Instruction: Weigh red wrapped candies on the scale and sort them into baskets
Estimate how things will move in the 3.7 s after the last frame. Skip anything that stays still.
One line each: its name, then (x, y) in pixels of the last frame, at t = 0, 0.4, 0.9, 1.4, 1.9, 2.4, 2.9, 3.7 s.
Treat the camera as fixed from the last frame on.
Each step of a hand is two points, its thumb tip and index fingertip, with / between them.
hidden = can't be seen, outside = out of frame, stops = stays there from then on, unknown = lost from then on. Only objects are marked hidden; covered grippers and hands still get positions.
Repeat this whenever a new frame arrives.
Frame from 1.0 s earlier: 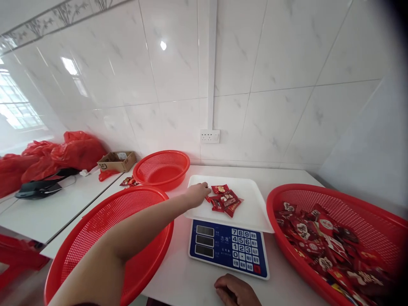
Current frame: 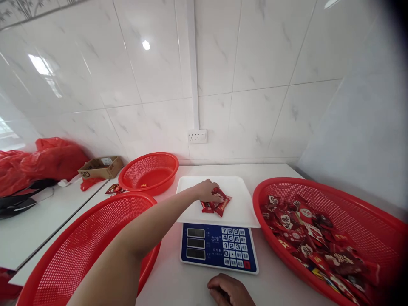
dark red candy packet with white lettering: (219, 197) (216, 196) (212, 188) (164, 165) (158, 181) (158, 181) (158, 181) hidden
long red wrapped candy: (223, 206) (223, 206) (223, 206) (223, 206) (223, 206) (223, 206) (225, 209) (160, 174)
left hand: (223, 202)/(219, 191) (220, 202)/(214, 189) (214, 198)/(212, 188) (165, 161)/(157, 155) (207, 213)/(206, 199) (215, 194)/(216, 191) (221, 207)/(227, 207) (165, 176)/(165, 170)

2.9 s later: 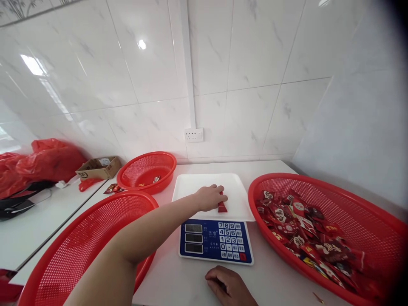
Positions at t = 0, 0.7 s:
long red wrapped candy: (221, 204) (158, 172)
left hand: (218, 203)/(223, 202) (163, 174)/(163, 168)

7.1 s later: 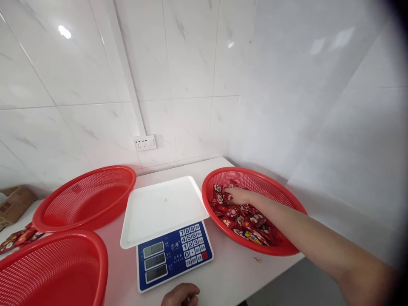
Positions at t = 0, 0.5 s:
right hand: (229, 202)/(224, 197) (212, 177)/(213, 176)

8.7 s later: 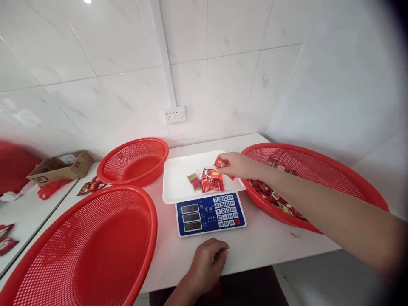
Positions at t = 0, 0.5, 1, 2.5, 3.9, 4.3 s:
small orange-red candy: (221, 162) (207, 161) (195, 173) stops
orange-red wrapped candy: (210, 174) (199, 183) stops
right hand: (219, 172)/(224, 170) (208, 169)/(210, 167) (206, 171)/(202, 165) (213, 170)/(214, 171) (224, 192)/(219, 189) (219, 185)/(214, 185)

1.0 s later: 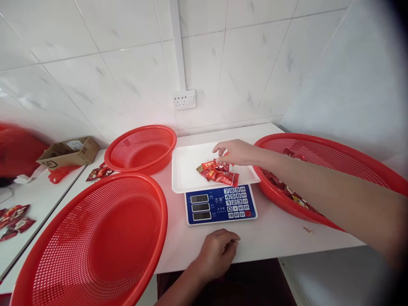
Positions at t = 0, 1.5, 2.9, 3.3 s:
right hand: (218, 160)/(214, 154) (226, 159)/(227, 160) (238, 183)/(232, 179) (232, 176)/(226, 175)

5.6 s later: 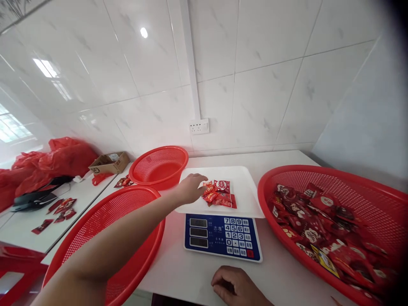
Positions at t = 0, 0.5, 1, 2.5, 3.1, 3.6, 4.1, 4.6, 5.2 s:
red and gold wrapped candy: (203, 195) (203, 195) (203, 195) (203, 195) (203, 195) (203, 195) (208, 197) (183, 187) (159, 177)
bright red candy packet: (225, 200) (225, 200) (225, 200) (225, 200) (225, 200) (225, 200) (225, 200) (223, 200) (186, 159)
small orange-red candy: (208, 186) (208, 182) (200, 175) hidden hidden hidden hidden hidden hidden
orange-red wrapped candy: (210, 197) (210, 197) (210, 197) (210, 197) (212, 197) (187, 184) (166, 173) hidden hidden
small red wrapped candy: (207, 191) (207, 191) (207, 191) (182, 166) hidden hidden hidden hidden hidden
left hand: (206, 187)/(208, 180) (211, 190)/(211, 180) (203, 182)/(203, 177) (184, 170)/(185, 166) (207, 198)/(215, 198) (189, 178)/(191, 173) (204, 201)/(204, 196) (167, 169)/(165, 164) (159, 176)/(159, 171)
right hand: (215, 290)/(211, 293) (217, 288)/(211, 290) (217, 285)/(212, 286) (215, 282)/(211, 282) (215, 282)/(211, 282) unknown

